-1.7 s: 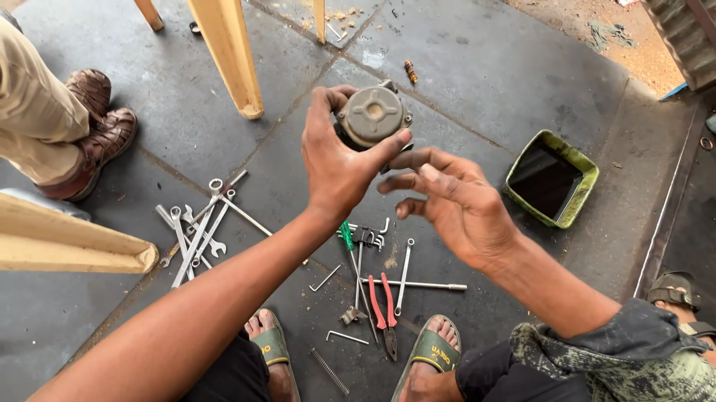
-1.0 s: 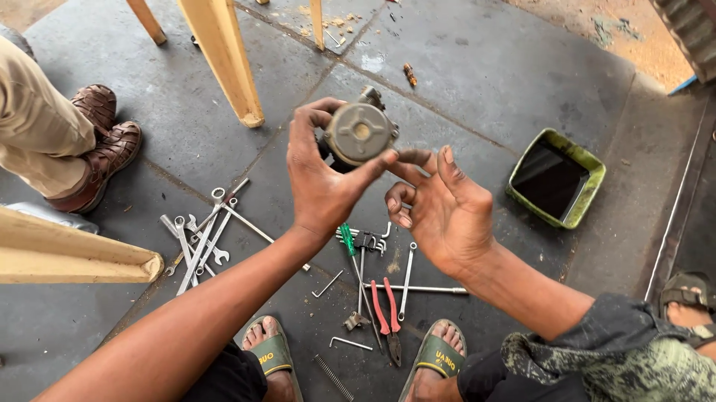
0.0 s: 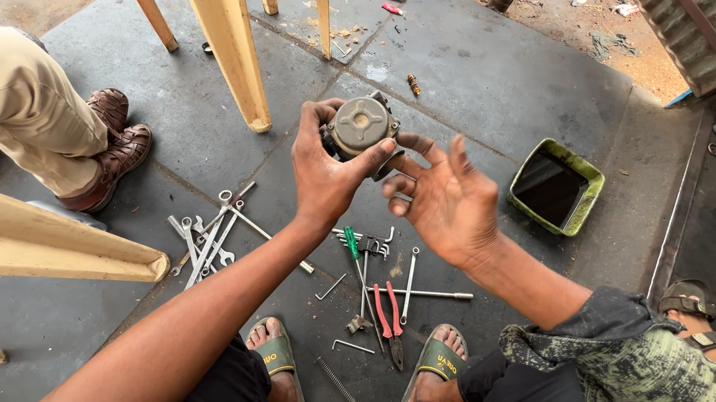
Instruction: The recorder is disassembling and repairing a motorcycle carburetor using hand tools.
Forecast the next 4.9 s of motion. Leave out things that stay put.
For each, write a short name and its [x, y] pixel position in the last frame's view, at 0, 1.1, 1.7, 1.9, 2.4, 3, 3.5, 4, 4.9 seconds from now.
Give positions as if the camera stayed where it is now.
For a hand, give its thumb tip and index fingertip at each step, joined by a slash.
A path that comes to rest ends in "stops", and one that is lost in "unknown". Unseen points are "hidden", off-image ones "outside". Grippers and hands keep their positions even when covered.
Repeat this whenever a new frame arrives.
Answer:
grey metal motorcycle carburetor: [361, 130] [383, 157] [392, 208] [391, 210] [366, 177] [367, 176] [366, 179] [363, 181] [371, 169]
left hand: [392, 142]/[343, 121] [379, 145]/[351, 132] [394, 200]/[403, 165] [396, 186]/[409, 170] [349, 138]/[350, 147] [367, 153]/[345, 151] [380, 160]/[343, 146] [352, 136]/[339, 140] [343, 131]/[345, 142]
right hand: [467, 136]/[399, 142] [422, 162]/[417, 151] [423, 160]/[414, 167] [420, 154]/[407, 166] [376, 220]/[388, 144] [391, 194]/[392, 145] [390, 195]/[394, 159] [408, 183]/[405, 151] [374, 208]/[399, 128]

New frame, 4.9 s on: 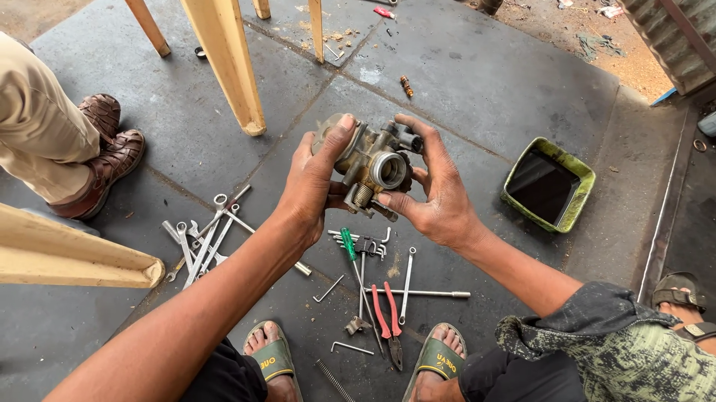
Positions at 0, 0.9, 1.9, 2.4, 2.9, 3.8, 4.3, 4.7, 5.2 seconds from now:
grey metal motorcycle carburetor: [369, 162] [352, 123] [374, 146] [373, 147] [376, 147] [375, 149] [381, 155] [383, 153] [367, 135]
left hand: [341, 123]/[342, 136] [330, 124]/[310, 117] [370, 152]/[359, 127] [367, 153]/[350, 130] [375, 176]/[343, 115] [371, 176]/[341, 118] [385, 188]/[351, 125] [384, 196]/[347, 113] [364, 173]/[329, 107]
right hand: [373, 201]/[397, 121] [360, 186]/[382, 168] [393, 186]/[425, 163] [399, 186]/[422, 166] [400, 194]/[430, 172] [406, 199]/[421, 175] [419, 208]/[442, 195] [413, 215]/[435, 184] [436, 182]/[428, 166]

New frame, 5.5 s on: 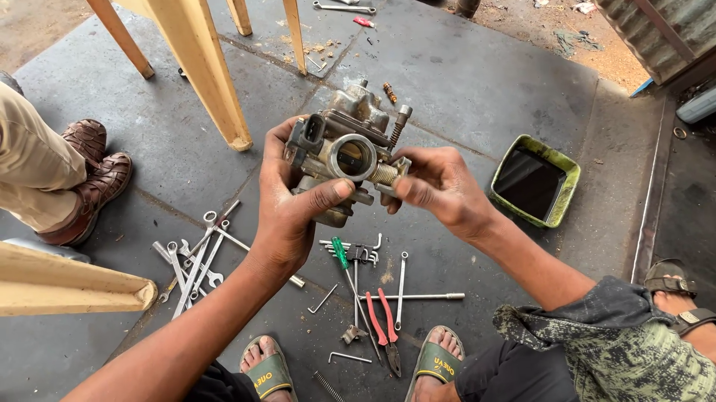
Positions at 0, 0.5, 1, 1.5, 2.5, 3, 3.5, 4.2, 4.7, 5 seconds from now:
grey metal motorcycle carburetor: [345, 150] [351, 153] [350, 153] [343, 163] [346, 167] [352, 171] [339, 166] stops
left hand: [348, 186]/[307, 120] [352, 195]/[310, 121] [352, 189]/[309, 121] [328, 160]/[305, 135] [337, 190]/[301, 121] [355, 200]/[311, 134] [316, 167]/[297, 124] [312, 161]/[296, 120] [315, 161]/[297, 118] [317, 162]/[300, 123]
right hand: [404, 191]/[378, 177] [400, 206]/[381, 196] [389, 200]/[390, 179] [385, 187]/[384, 206] [406, 188]/[375, 202] [414, 169]/[377, 210] [421, 180]/[379, 184] [370, 220]/[370, 203] [360, 220]/[372, 188] [392, 195]/[376, 185]

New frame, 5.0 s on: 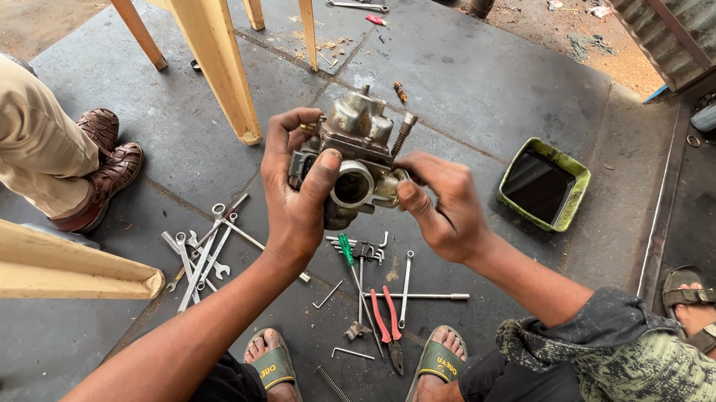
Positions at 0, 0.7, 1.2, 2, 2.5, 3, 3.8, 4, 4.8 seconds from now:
left hand: [335, 157]/[318, 119] [347, 171]/[325, 120] [321, 152]/[322, 128] [342, 165]/[327, 125] [340, 160]/[322, 121] [351, 172]/[331, 127] [337, 159]/[321, 122] stops
right hand: [406, 193]/[389, 183] [426, 178]/[375, 195] [369, 223]/[386, 184] [402, 194]/[398, 203] [412, 199]/[397, 205] [404, 184]/[396, 215] [391, 219]/[382, 188] [408, 183]/[394, 207] [389, 216]/[385, 190]

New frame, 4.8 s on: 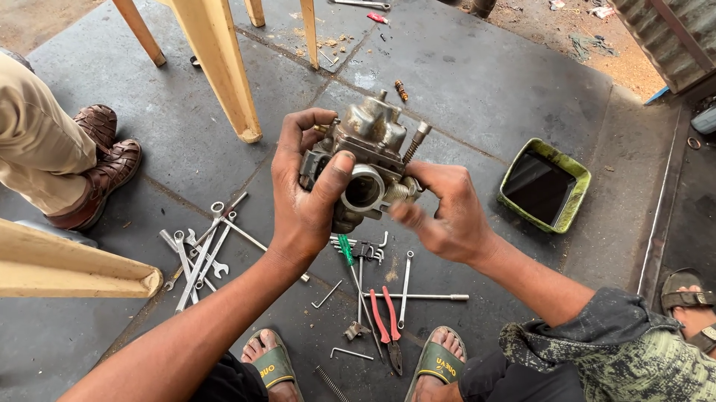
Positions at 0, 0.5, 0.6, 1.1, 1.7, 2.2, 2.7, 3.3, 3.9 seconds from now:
left hand: [346, 157]/[330, 118] [337, 154]/[328, 118] [336, 148]/[330, 120] [342, 156]/[329, 124] [351, 158]/[329, 121] [356, 159]/[336, 126] [343, 152]/[335, 130] stops
right hand: [395, 215]/[389, 188] [383, 225]/[375, 198] [384, 224]/[377, 196] [396, 207]/[378, 200] [412, 193]/[383, 215] [408, 185]/[387, 221] [395, 207]/[385, 205] [390, 219]/[392, 204] [408, 217]/[401, 235]

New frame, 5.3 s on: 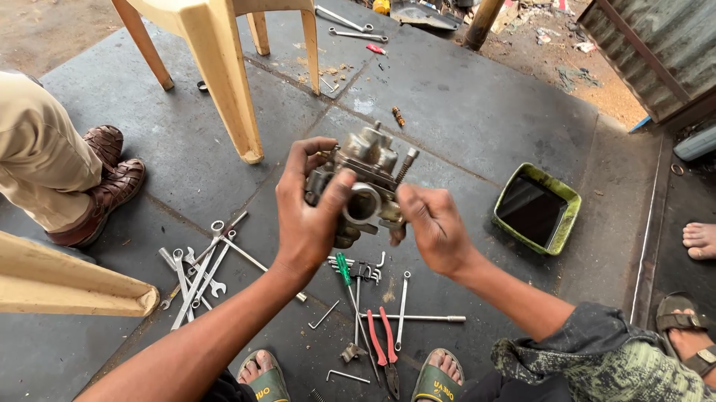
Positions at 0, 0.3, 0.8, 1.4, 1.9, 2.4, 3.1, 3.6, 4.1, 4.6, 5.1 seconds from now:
grey metal motorcycle carburetor: [360, 185] [363, 189] [352, 184] [375, 185] [407, 212] [408, 262] [373, 222] [369, 210] [364, 204] [371, 214] [362, 200]
left hand: [347, 172]/[334, 149] [356, 183]/[339, 148] [327, 159]/[330, 156] [326, 157]/[348, 149] [401, 247]/[375, 167] [419, 282]/[407, 185] [346, 172]/[372, 201] [336, 158]/[376, 182] [317, 152]/[387, 182] [340, 161]/[392, 200] [316, 154]/[378, 186]
right hand: [407, 198]/[388, 225] [411, 221]/[410, 194] [430, 193]/[401, 190] [412, 193]/[414, 166] [435, 170]/[414, 172] [393, 212]/[385, 230] [406, 215]/[387, 182] [384, 193]/[389, 155] [386, 193]/[399, 144] [388, 220]/[397, 153] [378, 204]/[401, 132]

